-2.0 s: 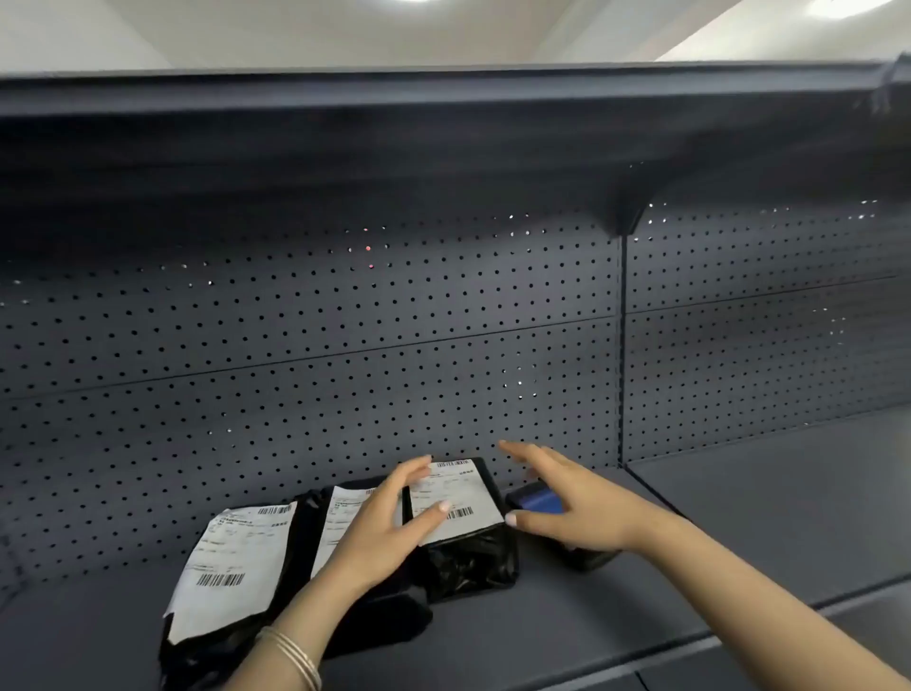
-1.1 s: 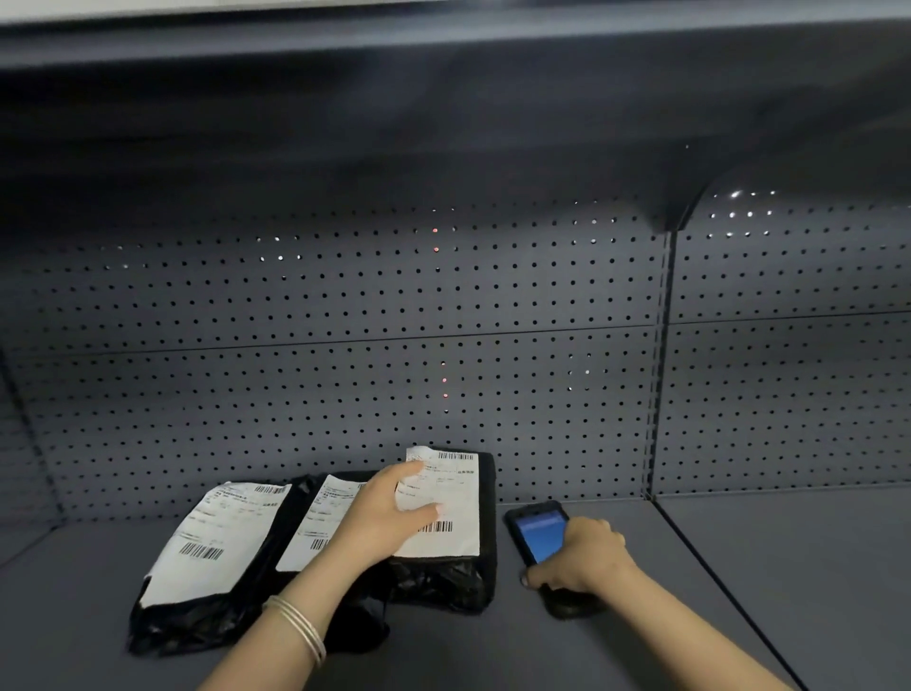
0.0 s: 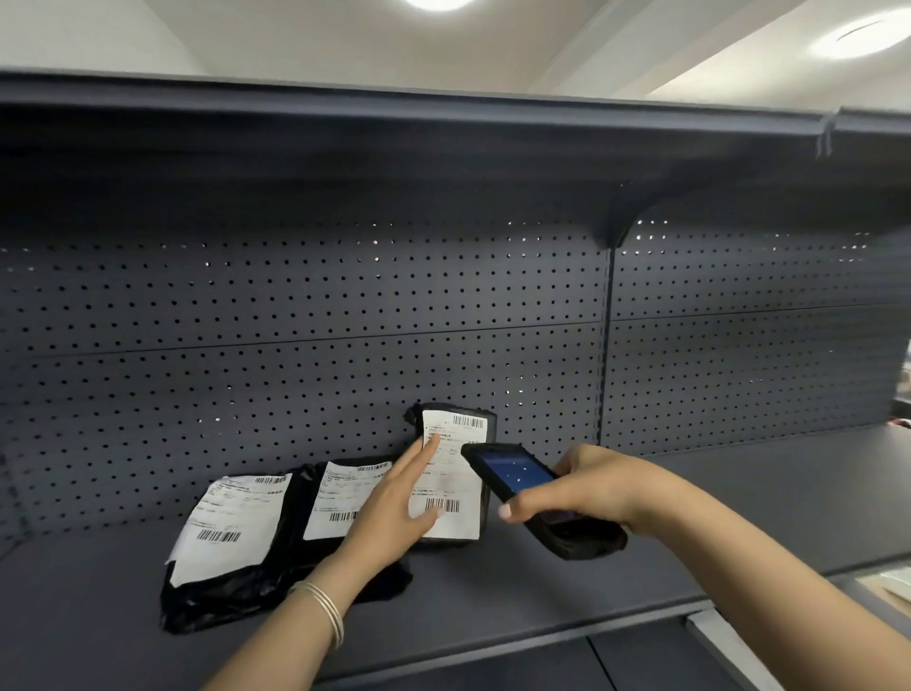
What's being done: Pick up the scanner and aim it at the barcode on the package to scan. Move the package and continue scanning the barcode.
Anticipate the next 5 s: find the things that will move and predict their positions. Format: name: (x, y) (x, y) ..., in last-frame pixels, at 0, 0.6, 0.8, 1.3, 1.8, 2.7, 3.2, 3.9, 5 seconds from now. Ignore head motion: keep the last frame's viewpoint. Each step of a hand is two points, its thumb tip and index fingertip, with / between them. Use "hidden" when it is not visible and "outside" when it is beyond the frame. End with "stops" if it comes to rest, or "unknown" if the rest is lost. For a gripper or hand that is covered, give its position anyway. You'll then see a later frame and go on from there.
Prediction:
black handheld scanner with blue screen: (538, 497) (540, 497) (544, 486) (560, 478) (568, 473) (516, 455) (452, 464) (406, 456) (507, 538)
boxy black package with white label: (346, 524) (346, 524) (346, 524) (346, 524) (346, 524) (347, 528) (348, 527) (342, 482) (360, 511)
left hand: (441, 507)/(438, 432) (439, 505)/(434, 430) (443, 500)/(436, 427) (439, 495)/(439, 425) (456, 496)/(430, 429) (334, 477)/(315, 487) (328, 463)/(312, 476) (318, 422)/(317, 431) (328, 459)/(321, 466)
right hand: (501, 516)/(556, 510) (501, 511)/(560, 507) (508, 505)/(564, 495) (525, 494)/(578, 478) (539, 491)/(570, 484) (498, 475)/(518, 477) (429, 494)/(455, 488) (367, 476)/(422, 468) (452, 576)/(521, 532)

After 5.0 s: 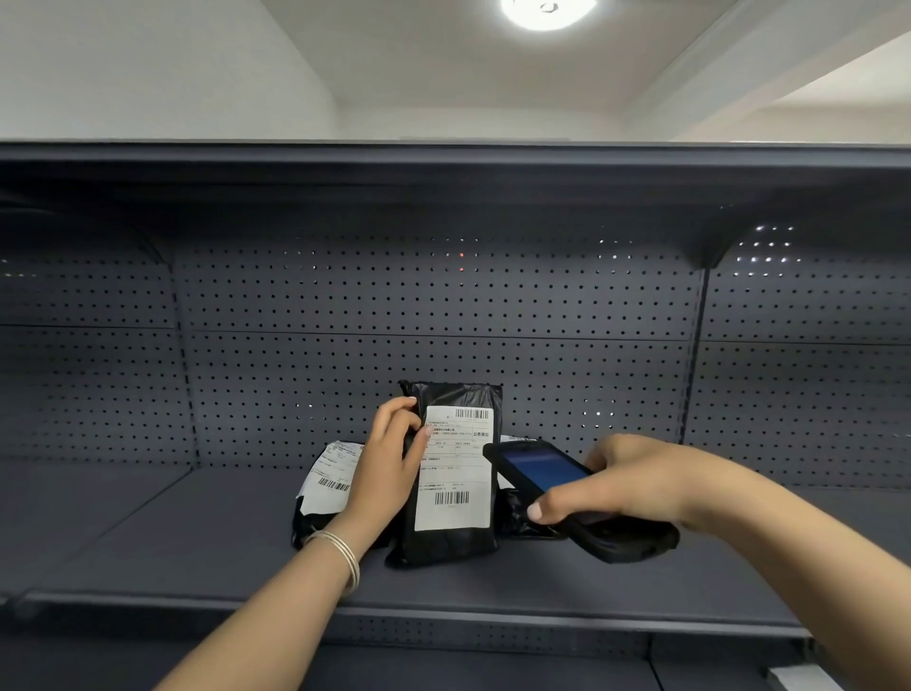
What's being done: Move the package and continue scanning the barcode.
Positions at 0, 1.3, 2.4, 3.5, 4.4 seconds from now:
black handheld scanner with blue screen: (574, 497) (484, 454) (414, 450) (502, 503) (476, 476)
boxy black package with white label: (451, 473) (462, 502) stops
soft black package with large white label: (330, 492) (330, 492) (342, 470) (375, 468) (362, 464)
left hand: (427, 430)/(421, 436) (423, 428)/(414, 436) (335, 423)/(324, 441) (349, 439)/(351, 443) (338, 426)/(339, 433)
right hand: (528, 516)/(586, 502) (449, 460)/(482, 456) (375, 464)/(422, 452) (459, 535)/(504, 495) (435, 501)/(484, 482)

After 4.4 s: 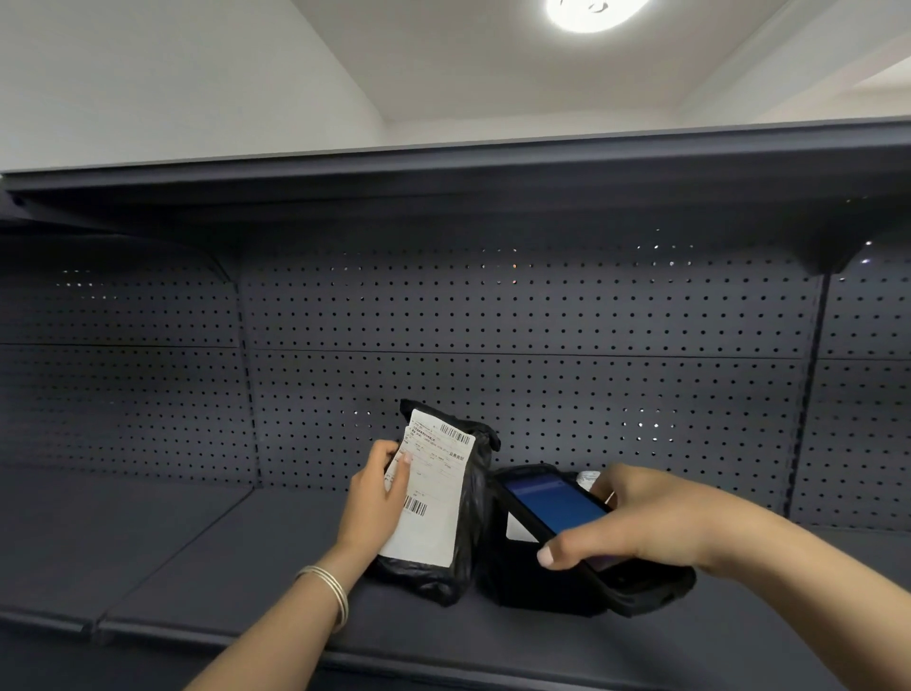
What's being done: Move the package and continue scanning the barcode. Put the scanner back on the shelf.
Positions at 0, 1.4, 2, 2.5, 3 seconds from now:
black handheld scanner with blue screen: (584, 533) (533, 497) (761, 518) (784, 566) (761, 567)
soft black package with large white label: (434, 500) (441, 524) stops
left hand: (407, 455)/(406, 463) (417, 449)/(413, 448) (634, 459)/(630, 461) (696, 489)/(692, 483) (684, 482)/(678, 480)
right hand: (543, 569)/(585, 535) (495, 512)/(548, 502) (730, 539)/(789, 505) (756, 584)/(790, 547) (733, 569)/(763, 534)

